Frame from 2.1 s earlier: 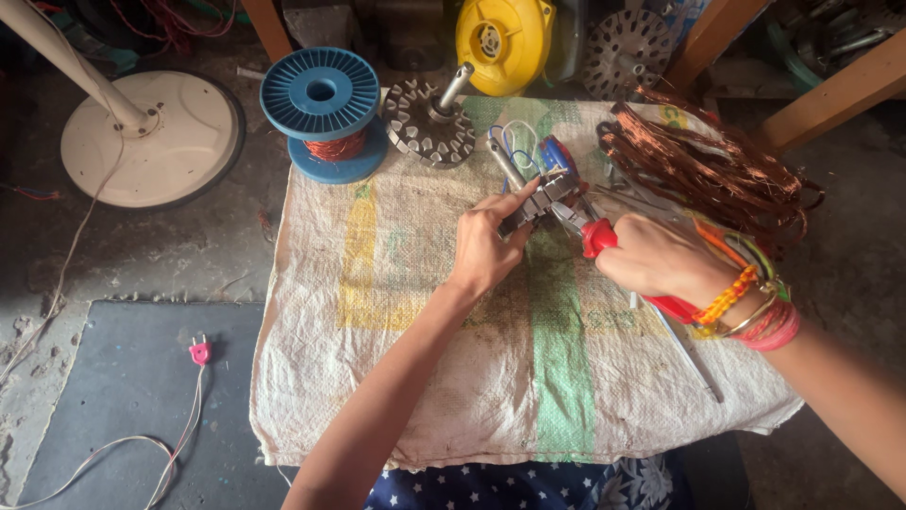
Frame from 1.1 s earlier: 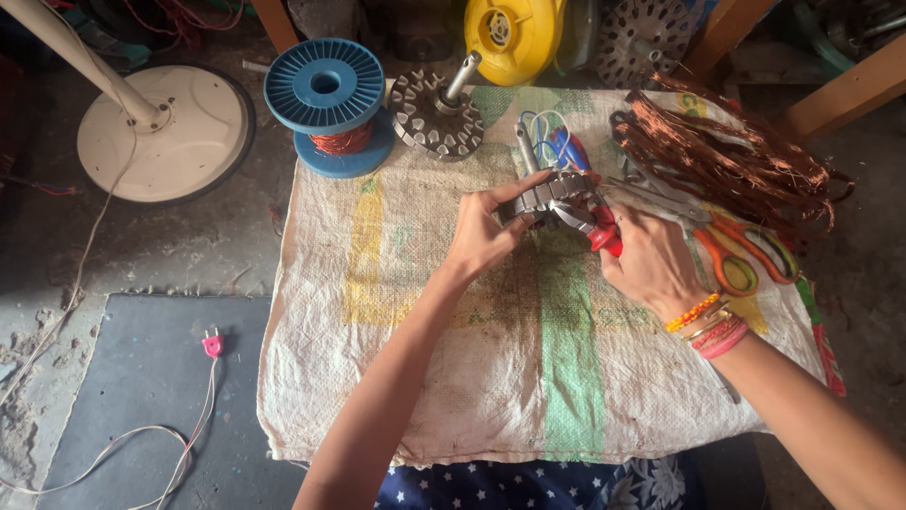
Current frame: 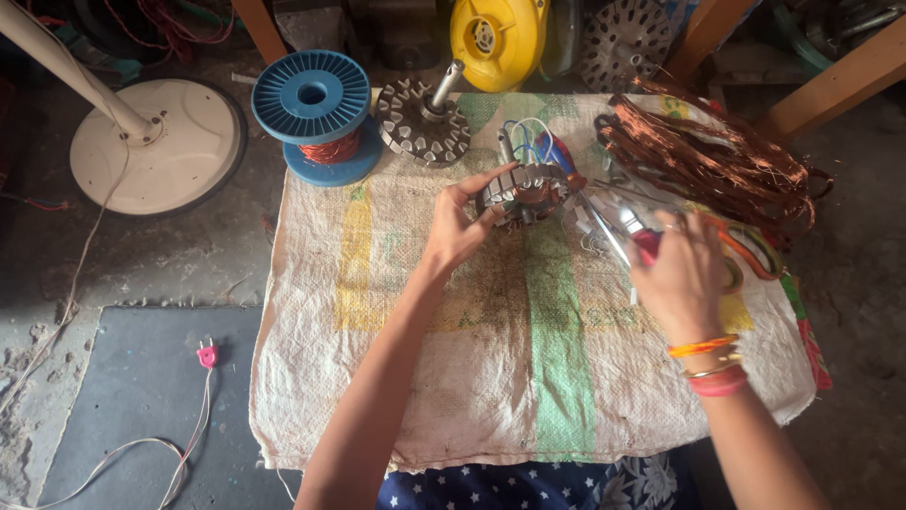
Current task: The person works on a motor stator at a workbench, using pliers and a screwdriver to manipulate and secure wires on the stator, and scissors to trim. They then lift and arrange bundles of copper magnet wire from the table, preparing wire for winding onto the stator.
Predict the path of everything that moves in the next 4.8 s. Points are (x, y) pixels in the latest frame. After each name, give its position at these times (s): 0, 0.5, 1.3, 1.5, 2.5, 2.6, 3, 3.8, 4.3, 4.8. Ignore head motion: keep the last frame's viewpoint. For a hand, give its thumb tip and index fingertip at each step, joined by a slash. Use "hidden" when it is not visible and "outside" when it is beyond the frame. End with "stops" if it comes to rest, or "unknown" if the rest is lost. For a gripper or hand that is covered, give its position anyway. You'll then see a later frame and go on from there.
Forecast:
motor stator with shaft and blue and white lead wires: (521, 194) (528, 208) (517, 221) (512, 219) (516, 231) stops
red-handled cutting pliers: (651, 251) (659, 271) stops
left hand: (506, 215)/(513, 165) (509, 241)/(514, 186) (497, 234)/(524, 187) (498, 228)/(520, 184) (495, 235)/(521, 197) (496, 236)/(523, 198) (498, 238)/(523, 196) (487, 245)/(521, 197) (487, 248)/(521, 200) (492, 252)/(523, 201)
right hand: (632, 246)/(658, 219) (532, 239)/(571, 188) (521, 240)/(540, 193) (517, 238)/(536, 193) (523, 256)/(536, 215) (524, 256)/(536, 216) (525, 256)/(537, 217) (523, 256)/(541, 218) (528, 262)/(544, 222) (529, 263)/(545, 222)

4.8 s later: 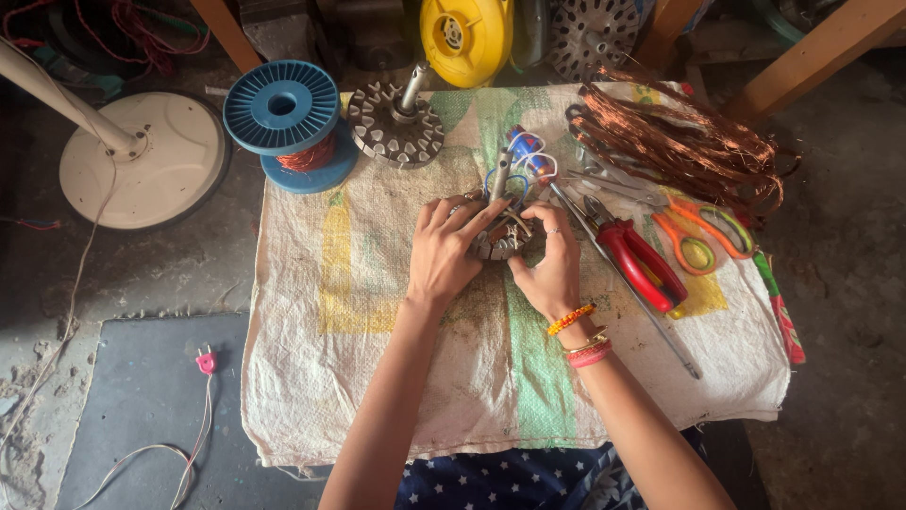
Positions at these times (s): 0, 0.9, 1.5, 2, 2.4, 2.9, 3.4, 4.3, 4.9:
motor stator with shaft and blue and white lead wires: (497, 227) (493, 223) (502, 224) (489, 208) stops
red-handled cutting pliers: (636, 258) (623, 246) (647, 243) (583, 271) (603, 266) (572, 261) (552, 278) (560, 253) (552, 282)
left hand: (477, 247)/(503, 195) (428, 239)/(463, 186) (502, 199)/(515, 164) (487, 187)/(488, 163) (501, 191)/(497, 164) (499, 195)/(497, 173) (493, 196)/(497, 175) (498, 196)/(501, 173) (499, 192)/(502, 169)
right hand: (515, 254)/(527, 213) (609, 253)/(645, 209) (652, 274)/(629, 231) (587, 308)/(557, 256) (588, 288)/(583, 268) (577, 287)/(549, 263) (560, 284)/(529, 280) (583, 271)/(586, 233) (562, 305)/(557, 309)

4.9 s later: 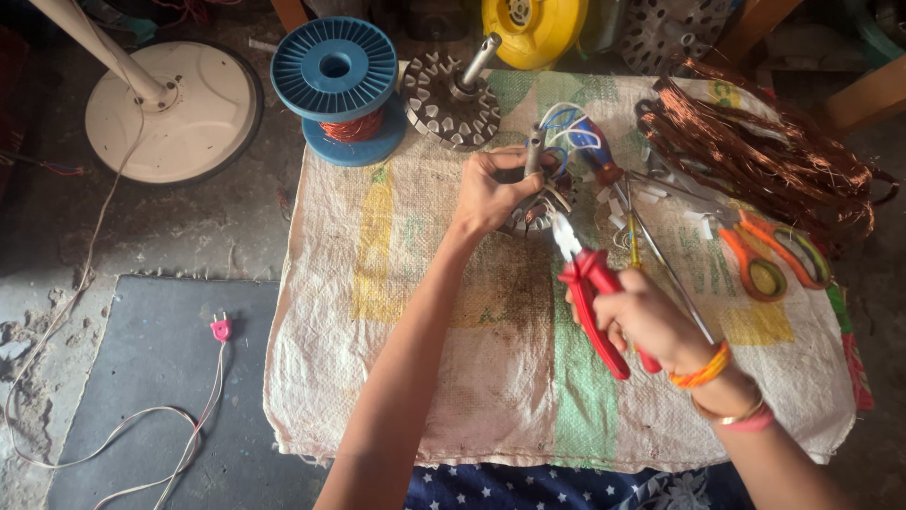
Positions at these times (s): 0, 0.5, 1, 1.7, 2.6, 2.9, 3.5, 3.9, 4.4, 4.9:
red-handled cutting pliers: (595, 289) (686, 260) (721, 277) stops
orange-handled scissors: (742, 235) (742, 235) (747, 235) (838, 222) (602, 329) (601, 313) (606, 325) (587, 326) (593, 317) (589, 244)
left hand: (540, 185)/(547, 161) (539, 178)/(546, 154) (532, 178)/(537, 157) (525, 176)/(527, 153) (538, 182)/(528, 160) (537, 182)/(526, 159) (520, 174)/(509, 161) stops
right hand: (595, 312)/(588, 315) (694, 294)/(704, 288) (759, 262)/(765, 235) (871, 280)/outside (619, 350)/(567, 353) (613, 342)/(568, 337) (615, 354)/(568, 347) (608, 348)/(555, 357) (623, 334)/(561, 349) (598, 266)/(554, 267)

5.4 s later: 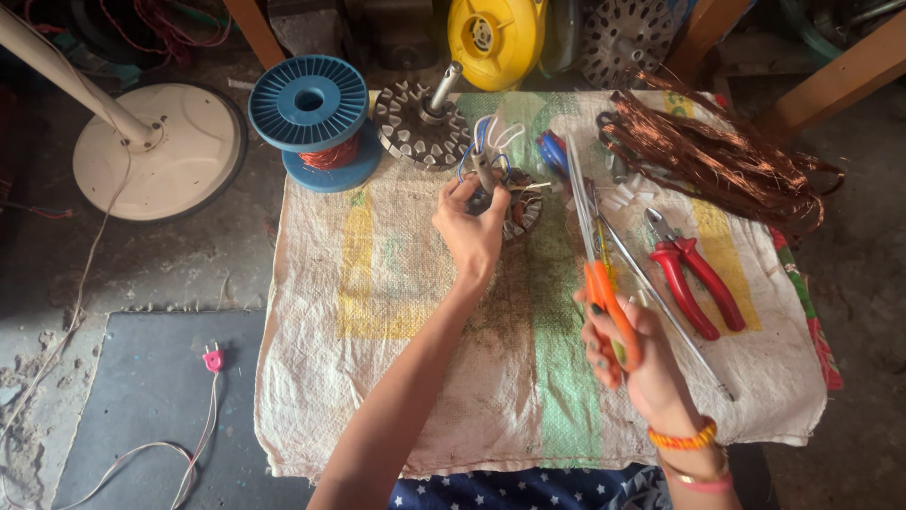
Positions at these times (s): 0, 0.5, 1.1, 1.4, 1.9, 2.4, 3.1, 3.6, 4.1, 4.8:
orange-handled scissors: (596, 272) (658, 250) stops
left hand: (498, 189)/(489, 175) (499, 190)/(492, 180) (504, 183)/(486, 174) (503, 182)/(485, 175) (501, 188)/(485, 177) (502, 190)/(485, 177) (509, 199)/(509, 183) (506, 203)/(506, 183) (508, 199)/(506, 180) (498, 187)/(494, 167)
right hand: (595, 311)/(577, 300) (664, 285)/(690, 250) (540, 205)/(547, 200) (533, 202)/(541, 193) (522, 210)/(548, 200) (526, 218)/(556, 204) (568, 194)/(564, 183) (549, 199)/(549, 180) (514, 225)/(512, 219) (538, 210)/(539, 201)

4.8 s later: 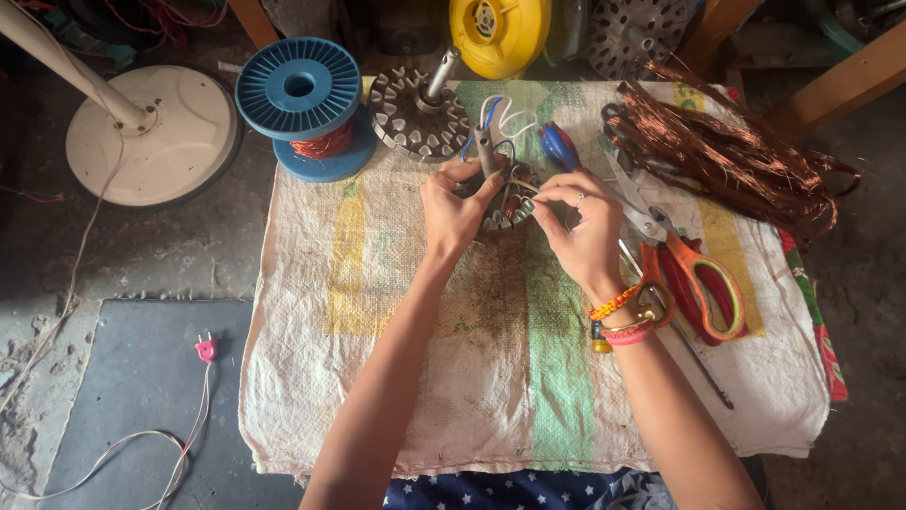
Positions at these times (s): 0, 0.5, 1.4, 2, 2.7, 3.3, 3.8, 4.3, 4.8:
left hand: (498, 180)/(495, 158) (501, 179)/(496, 157) (502, 179)/(496, 155) (502, 180)/(498, 157) (503, 178)/(501, 158) (505, 180)/(500, 156) (507, 180)/(502, 159) (514, 184)/(513, 162) (513, 189)/(511, 169)
right hand: (539, 204)/(539, 195) (540, 209)/(543, 207) (535, 211)/(536, 202) (525, 207)/(532, 201) (581, 188)/(583, 180) (533, 206)/(536, 193) (536, 201)/(544, 190) (548, 196)/(552, 187) (549, 200)/(557, 196)

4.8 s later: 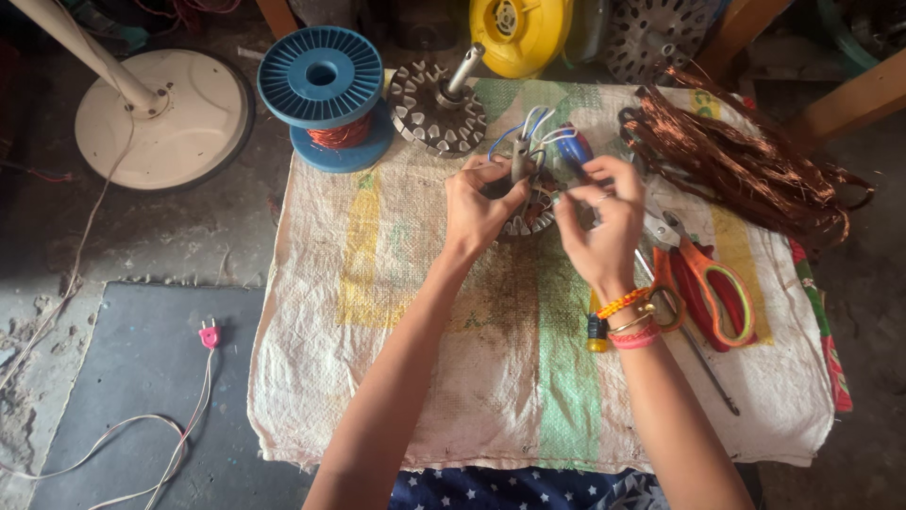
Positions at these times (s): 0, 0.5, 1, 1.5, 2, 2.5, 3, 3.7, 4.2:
right hand: (559, 201)/(568, 198) (557, 210)/(561, 202) (557, 206)/(551, 200) (556, 212)/(559, 203) (560, 212)/(557, 209) (555, 212)/(561, 212) (587, 207)/(583, 180) (553, 210)/(559, 172) (554, 208)/(563, 187)

